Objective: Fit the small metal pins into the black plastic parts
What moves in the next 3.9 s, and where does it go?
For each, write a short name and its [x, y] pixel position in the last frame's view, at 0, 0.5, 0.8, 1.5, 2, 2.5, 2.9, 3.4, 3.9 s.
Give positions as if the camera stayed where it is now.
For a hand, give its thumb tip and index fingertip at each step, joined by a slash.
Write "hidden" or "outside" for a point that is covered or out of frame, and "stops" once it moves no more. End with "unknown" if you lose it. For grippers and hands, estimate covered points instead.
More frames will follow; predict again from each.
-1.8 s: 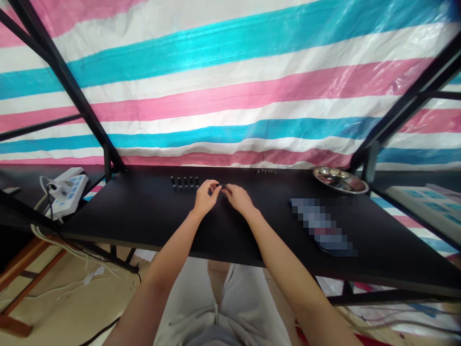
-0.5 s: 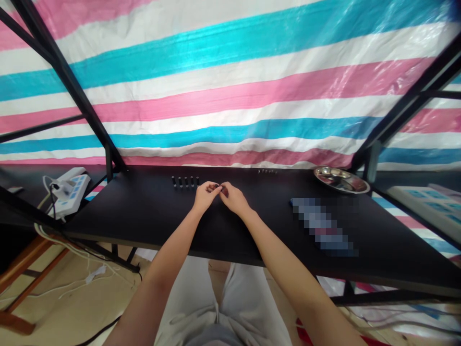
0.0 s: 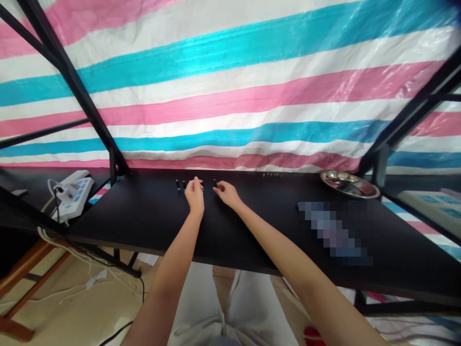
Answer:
left hand: [196, 178]/[202, 183] [192, 178]/[199, 183] [193, 178]/[200, 184] [196, 179]/[201, 184] [228, 199]/[230, 192] [230, 204]/[230, 196] stops
right hand: [214, 188]/[216, 189] [206, 188]/[208, 189] [206, 189]/[208, 190] [208, 191]/[208, 188] [234, 199]/[233, 190] [239, 201]/[239, 193] [251, 204]/[253, 193] [281, 201]/[296, 192] [247, 209]/[248, 199]

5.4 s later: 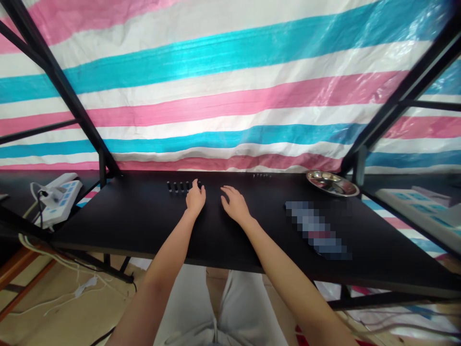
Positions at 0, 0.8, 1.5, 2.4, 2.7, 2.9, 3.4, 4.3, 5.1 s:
black plastic part: [200, 185] [214, 192] [215, 195] [212, 195] [217, 198] [219, 193] [229, 178] [230, 177] [230, 182]
small metal pin: hidden [220, 196] [222, 194] [213, 190] [220, 194] [224, 188] [231, 174] [234, 176] [235, 177]
left hand: [203, 187]/[197, 180] [218, 194]/[217, 192] [217, 194]/[217, 200] [217, 194]/[214, 196] [219, 199]/[219, 198] [216, 197]/[217, 193] [217, 200]/[220, 201] [218, 200]/[221, 201] [208, 195]/[207, 187]
right hand: [224, 197]/[220, 188] [227, 189]/[224, 189] [226, 189]/[226, 187] [220, 196]/[218, 195] [218, 203]/[218, 205] [220, 197]/[222, 198] [228, 180]/[229, 180] [232, 182]/[231, 182] [234, 186]/[238, 177]

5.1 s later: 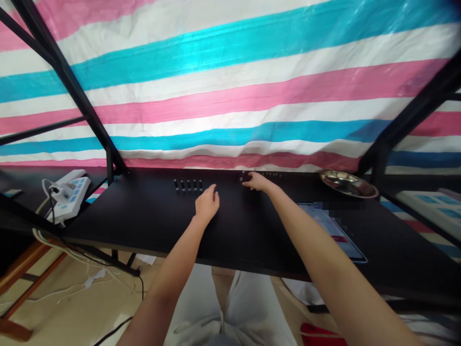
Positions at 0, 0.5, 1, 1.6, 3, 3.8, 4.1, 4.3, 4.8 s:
black plastic part: [200, 184] [199, 182] [228, 190] [226, 198] [220, 198] [218, 194] [219, 194] [225, 198] [227, 197]
small metal pin: [201, 189] [217, 190] [237, 191] [232, 201] [226, 199] [229, 195] [249, 186] [245, 183] [240, 179]
left hand: [216, 194]/[215, 186] [204, 188]/[200, 180] [228, 193]/[227, 190] [230, 200]/[228, 198] [220, 192]/[220, 203] [224, 195]/[222, 194] [225, 196]/[222, 196] [229, 201]/[227, 200] [229, 200]/[229, 200]
right hand: [243, 185]/[247, 175] [246, 192]/[244, 187] [244, 192]/[239, 190] [240, 196]/[237, 193] [231, 204]/[229, 203] [235, 201]/[233, 200] [249, 189]/[247, 187] [246, 186]/[245, 184] [240, 181]/[241, 182]

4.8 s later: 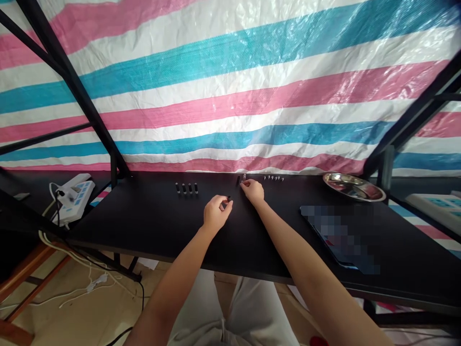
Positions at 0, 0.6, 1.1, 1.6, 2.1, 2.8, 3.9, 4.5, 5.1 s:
black plastic part: [228, 200] [236, 184] [238, 183] hidden hidden hidden hidden hidden hidden
black plastic part: [196, 187] [196, 187] [196, 187] [196, 187] [195, 186] [220, 195] [227, 192] [225, 194] [223, 194]
small metal pin: [197, 193] [197, 193] [197, 193] [197, 193] [208, 194] [226, 195] [233, 193] [231, 194] [230, 194]
left hand: [230, 203]/[230, 203] [236, 186]/[236, 187] [240, 185]/[237, 185] [235, 190]/[233, 184] [203, 191]/[201, 179] [220, 192]/[220, 190] [230, 195]/[228, 192] [227, 193]/[225, 195] [222, 192]/[221, 196]
right hand: [242, 184]/[243, 185] [243, 185]/[243, 186] [244, 186]/[245, 186] [251, 188]/[250, 185] [248, 192]/[247, 188] [239, 196]/[238, 194] [238, 192]/[236, 193] [235, 193]/[235, 193] [234, 195]/[233, 194]

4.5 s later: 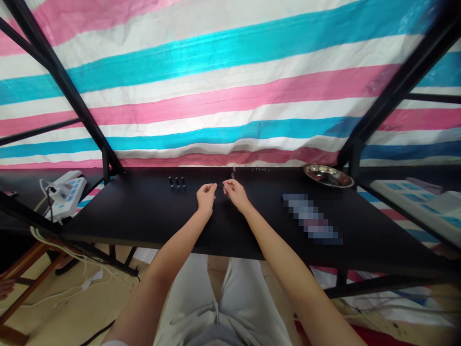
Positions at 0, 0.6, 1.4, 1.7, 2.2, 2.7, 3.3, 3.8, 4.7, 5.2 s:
black plastic part: [215, 185] [214, 186] [211, 185] [209, 183] [211, 181] [218, 182] [226, 181] [227, 179] hidden hidden
small metal pin: [221, 185] [219, 186] [219, 188] [220, 189] [234, 180] stops
left hand: [216, 183]/[214, 186] [212, 183]/[211, 187] [214, 181]/[212, 185] [213, 181]/[212, 183] [215, 183]/[213, 180] [221, 183]/[220, 181] [229, 180]/[226, 181] [231, 178]/[227, 180] [218, 183]/[214, 172] [190, 184]/[185, 172]
right hand: [224, 183]/[224, 184] [223, 185]/[222, 185] [220, 190]/[220, 192] [224, 193]/[224, 193] [235, 182]/[235, 181] [232, 180]/[233, 181] [235, 181]/[236, 180] [236, 181]/[236, 180] [240, 177]/[240, 173] [239, 178]/[237, 173]

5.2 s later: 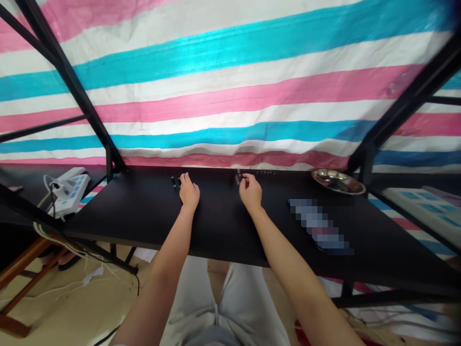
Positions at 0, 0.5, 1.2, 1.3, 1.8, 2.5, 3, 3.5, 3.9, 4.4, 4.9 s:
black plastic part: [184, 180] [185, 181] [218, 183] [219, 184] [219, 183] [216, 187] [218, 188] [222, 189] [229, 185] [231, 187] hidden
small metal pin: hidden hidden [223, 184] [225, 185] [225, 184] [219, 182] [241, 185] stops
left hand: [193, 185]/[189, 172] [194, 186]/[192, 177] [216, 184]/[216, 181] [218, 185]/[218, 181] [219, 182]/[218, 183] [221, 185]/[219, 185] [222, 190]/[221, 188] [226, 190]/[225, 188] [233, 185]/[232, 184] [234, 187]/[232, 187] [209, 187]/[204, 174]
right hand: [244, 181]/[242, 175] [243, 182]/[241, 177] [229, 185]/[225, 180] [229, 185]/[224, 181] [231, 184]/[226, 180] [224, 189]/[221, 188] [242, 187]/[241, 186] [238, 185]/[239, 186] [239, 187]/[240, 186] [239, 189]/[242, 191] [234, 192]/[237, 196]

